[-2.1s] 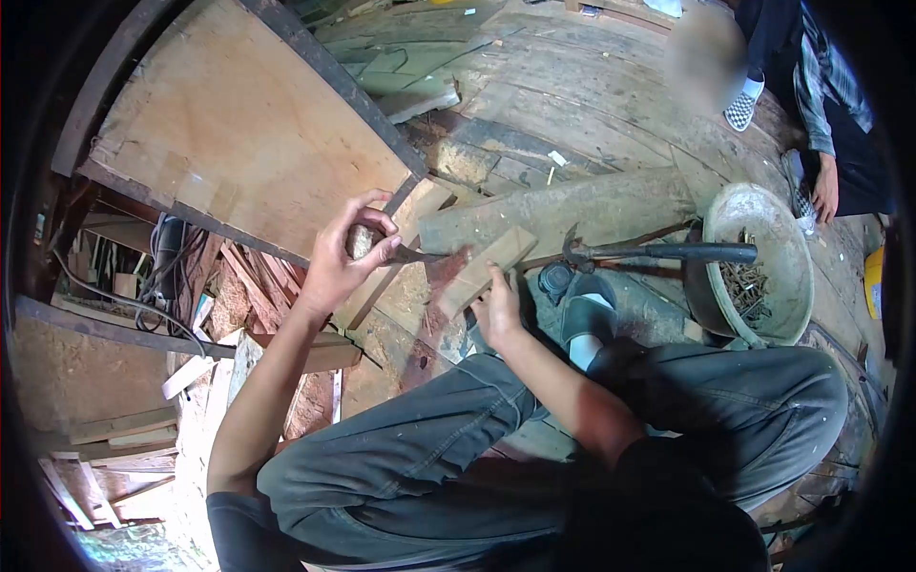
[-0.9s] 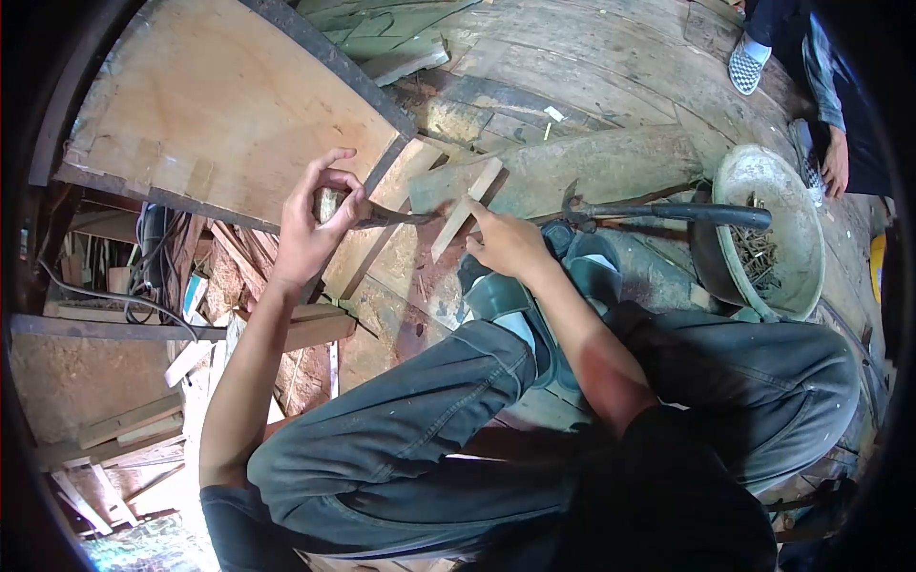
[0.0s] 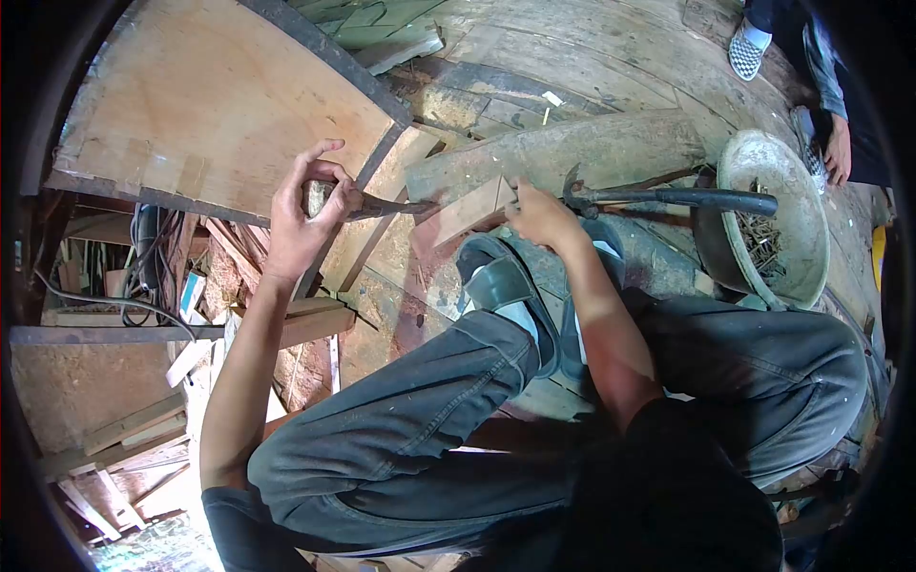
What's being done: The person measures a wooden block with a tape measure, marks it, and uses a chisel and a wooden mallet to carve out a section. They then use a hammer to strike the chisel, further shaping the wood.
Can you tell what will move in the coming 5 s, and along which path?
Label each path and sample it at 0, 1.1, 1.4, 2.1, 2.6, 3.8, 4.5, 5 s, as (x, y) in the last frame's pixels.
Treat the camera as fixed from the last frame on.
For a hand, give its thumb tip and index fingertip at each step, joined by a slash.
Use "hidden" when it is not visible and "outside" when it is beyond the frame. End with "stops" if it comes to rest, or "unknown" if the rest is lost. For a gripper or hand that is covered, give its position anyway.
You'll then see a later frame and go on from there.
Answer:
wooden-handled chisel: (364, 204) (365, 207) (365, 206) (366, 207) (366, 207) (351, 189) (403, 172) (404, 168)
small wooden block: (465, 216) (457, 229) (457, 228) (456, 230) (455, 230) (457, 218) (447, 206) (443, 205)
left hand: (343, 189)/(341, 145) (345, 192)/(347, 146) (343, 192)/(345, 146) (342, 193)/(345, 147) (350, 189)/(346, 148) (323, 180)/(285, 143) (386, 158)/(340, 108) (401, 164)/(358, 94)
right hand: (509, 210)/(524, 185) (519, 182)/(510, 181) (520, 218)/(511, 204) (510, 211)/(507, 208) (511, 219)/(507, 212) (505, 217)/(501, 184) (488, 220)/(497, 192) (486, 222)/(493, 194)

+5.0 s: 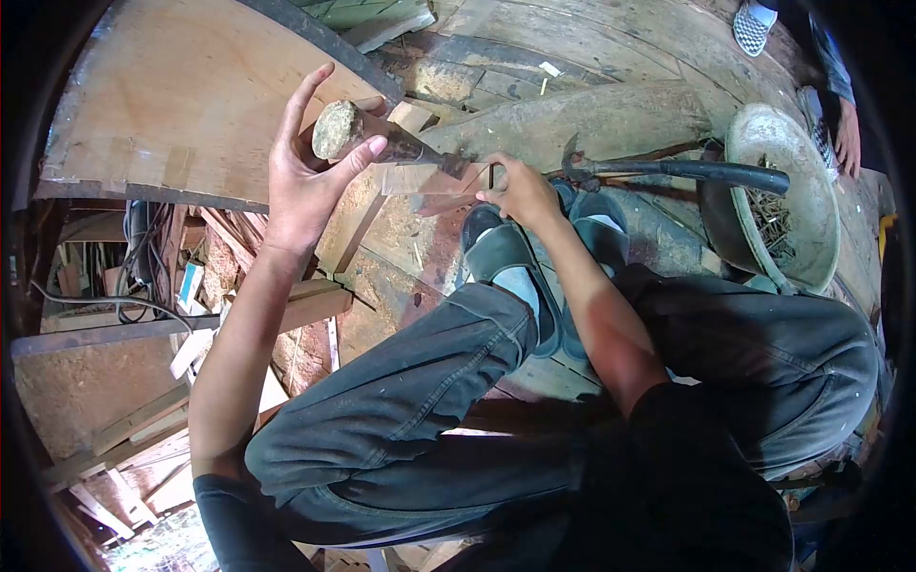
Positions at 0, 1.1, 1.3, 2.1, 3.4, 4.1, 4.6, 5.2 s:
wooden-handled chisel: (386, 142) (390, 152) (396, 153) (395, 154) (385, 152) (393, 153) (399, 158) (410, 160)
small wooden block: (437, 180) (431, 185) (433, 186) (432, 186) (438, 200) stops
claw hammer with black grip: (670, 167) (670, 167) (670, 167) (670, 167) (637, 168) (527, 86) (219, 161) (289, 137)
left hand: (382, 137)/(334, 68) (378, 144)/(337, 61) (383, 147)/(339, 61) (381, 150)/(338, 64) (381, 123)/(387, 97) (394, 128)/(397, 101) (405, 134)/(405, 98) (421, 141)/(421, 115)
right hand: (481, 196)/(489, 167) (480, 196)/(490, 164) (481, 197)/(489, 165) (480, 197)/(489, 166) (646, 172)/(645, 141) (581, 90)/(590, 71) (362, 68)/(395, 34) (438, 114)/(487, 83)

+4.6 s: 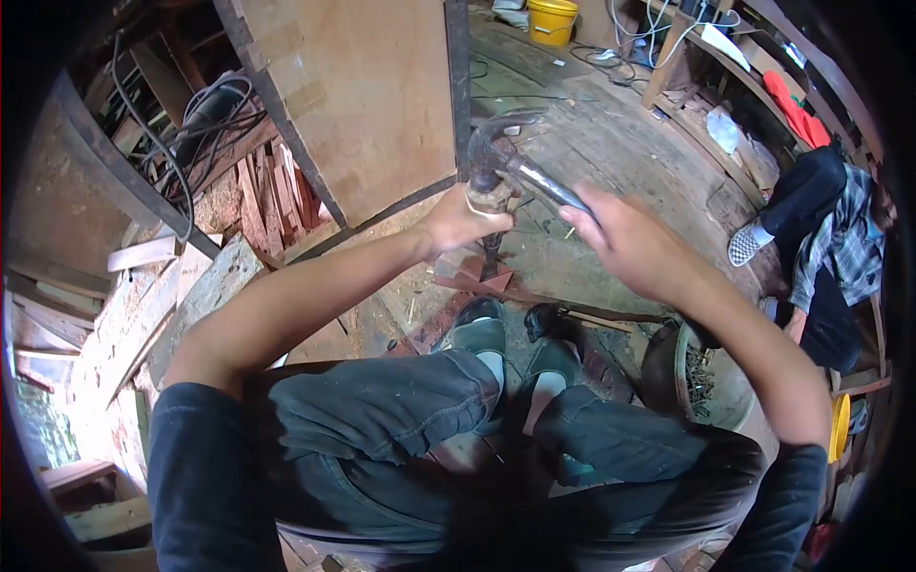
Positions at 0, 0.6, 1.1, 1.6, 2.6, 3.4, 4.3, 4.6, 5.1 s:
wooden-handled chisel: (491, 233) (496, 238) (497, 233) (500, 234) (481, 249) (562, 248) (632, 255) (634, 256) (610, 261)
claw hammer with black grip: (555, 192) (555, 201) (585, 280) (567, 281) stops
left hand: (509, 221)/(518, 197) (517, 232)/(518, 214) (518, 235)/(527, 211) (525, 235)/(528, 209) (503, 258)/(519, 229) (453, 288)/(478, 218) (424, 271)/(460, 236) (417, 284)/(455, 242) (422, 290)/(458, 241)
right hand: (582, 194)/(592, 184) (578, 234)/(598, 230) (575, 263)/(581, 264) (528, 287)/(533, 258) (490, 292)/(503, 266) (581, 221)/(599, 201) (666, 219)/(694, 221) (664, 220)/(691, 220) (675, 244)/(657, 213)

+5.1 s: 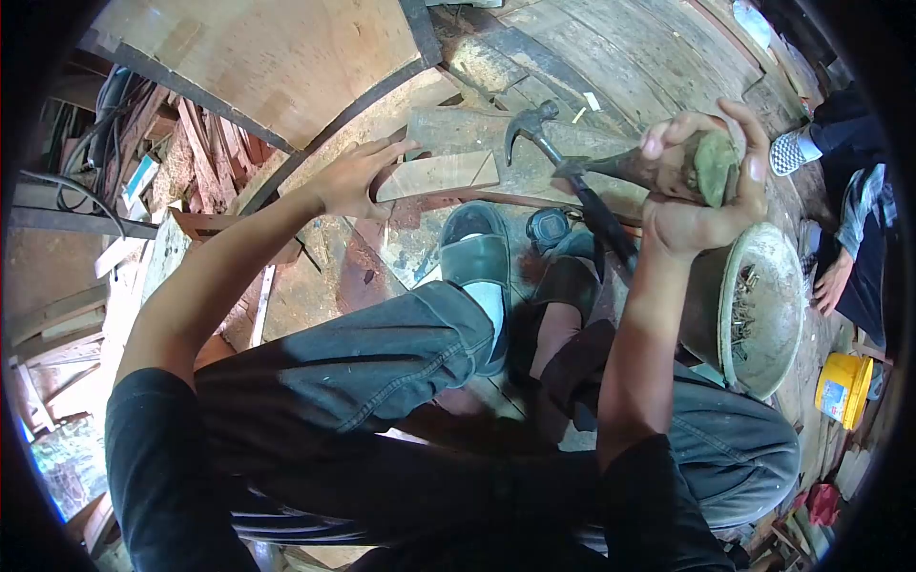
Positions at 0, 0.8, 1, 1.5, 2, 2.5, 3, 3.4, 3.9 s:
wooden-handled chisel: (644, 167) (584, 164) (595, 159) (580, 161) (564, 166) (565, 166) (686, 141) (592, 147) (601, 163)
small wooden block: (438, 174) (431, 169) (429, 165) (426, 157) (427, 160) (429, 164) (435, 147) (419, 174) (429, 166)
left hand: (385, 211)/(420, 141) (377, 201)/(419, 138) (372, 193)/(416, 130) (387, 159)/(430, 98) (382, 162)/(446, 99) (376, 160)/(452, 97) (395, 168)/(414, 100) (413, 195)/(403, 135) (416, 178)/(393, 133)
right hand: (756, 156)/(720, 95) (727, 172)/(665, 128) (742, 177)/(684, 129) (742, 185)/(681, 128) (705, 159)/(651, 130) (697, 146)/(652, 126) (664, 101)/(679, 113) (581, 106)/(606, 104) (577, 167)/(591, 140)

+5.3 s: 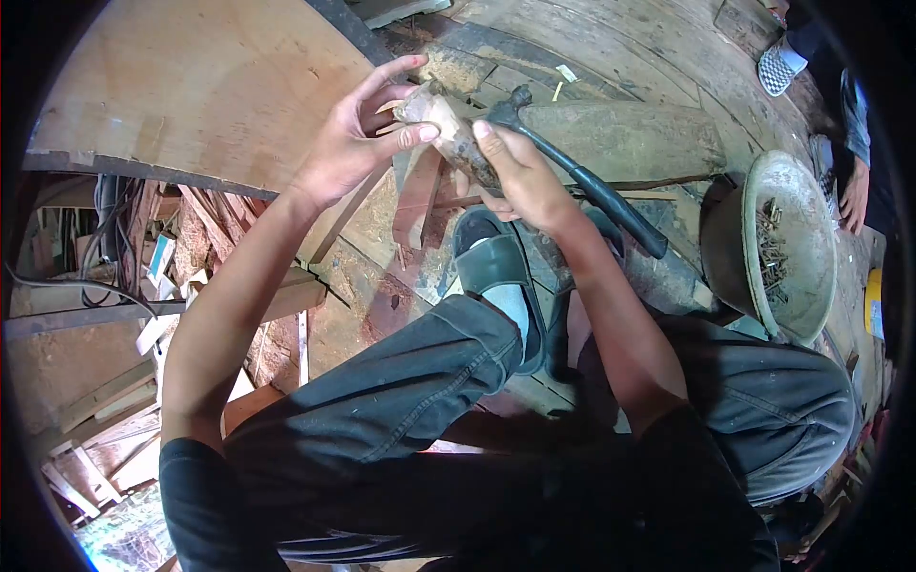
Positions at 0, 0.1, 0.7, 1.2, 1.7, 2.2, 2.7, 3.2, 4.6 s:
wooden-handled chisel: (475, 160) (475, 164) (485, 186) (481, 188) (486, 198) (477, 205) (447, 203) (614, 136) hidden
left hand: (436, 132)/(424, 60) (433, 134)/(420, 64) (408, 96)/(416, 53) (409, 101)/(418, 52) (402, 112)/(411, 65) (401, 132)/(411, 97) (367, 124)/(377, 88) (147, 299)/(130, 268) (495, 570)/outside
right hand: (480, 124)/(455, 155) (477, 125)/(454, 163) (498, 121)/(425, 158) (497, 126)/(428, 154) (493, 134)/(432, 164) (485, 145)/(436, 186) (464, 137)/(448, 186) (603, 115)/(608, 98) (195, 547)/(164, 508)

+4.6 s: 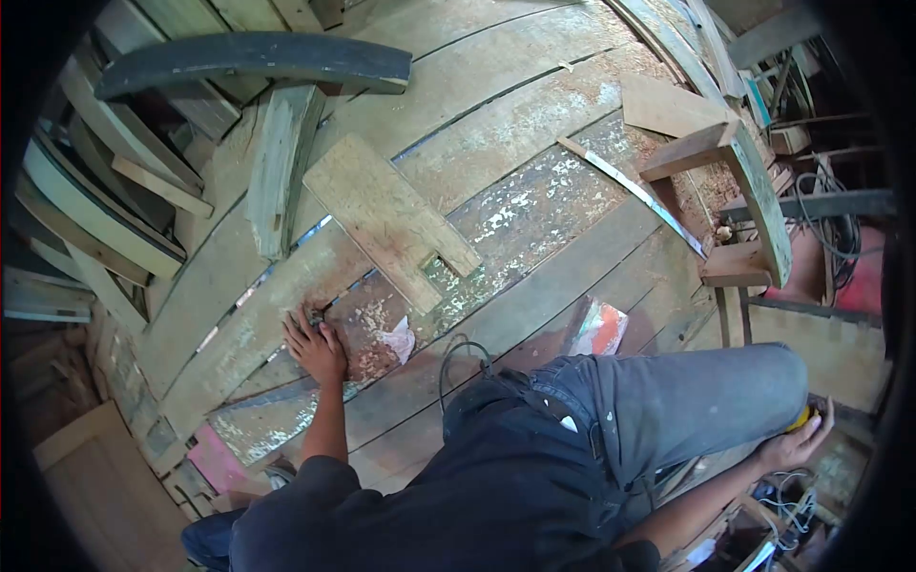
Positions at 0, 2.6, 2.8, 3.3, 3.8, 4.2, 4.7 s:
left hand: (322, 324)/(299, 306) outside unknown
right hand: (820, 415)/(829, 395) (387, 485)/(383, 496) unknown

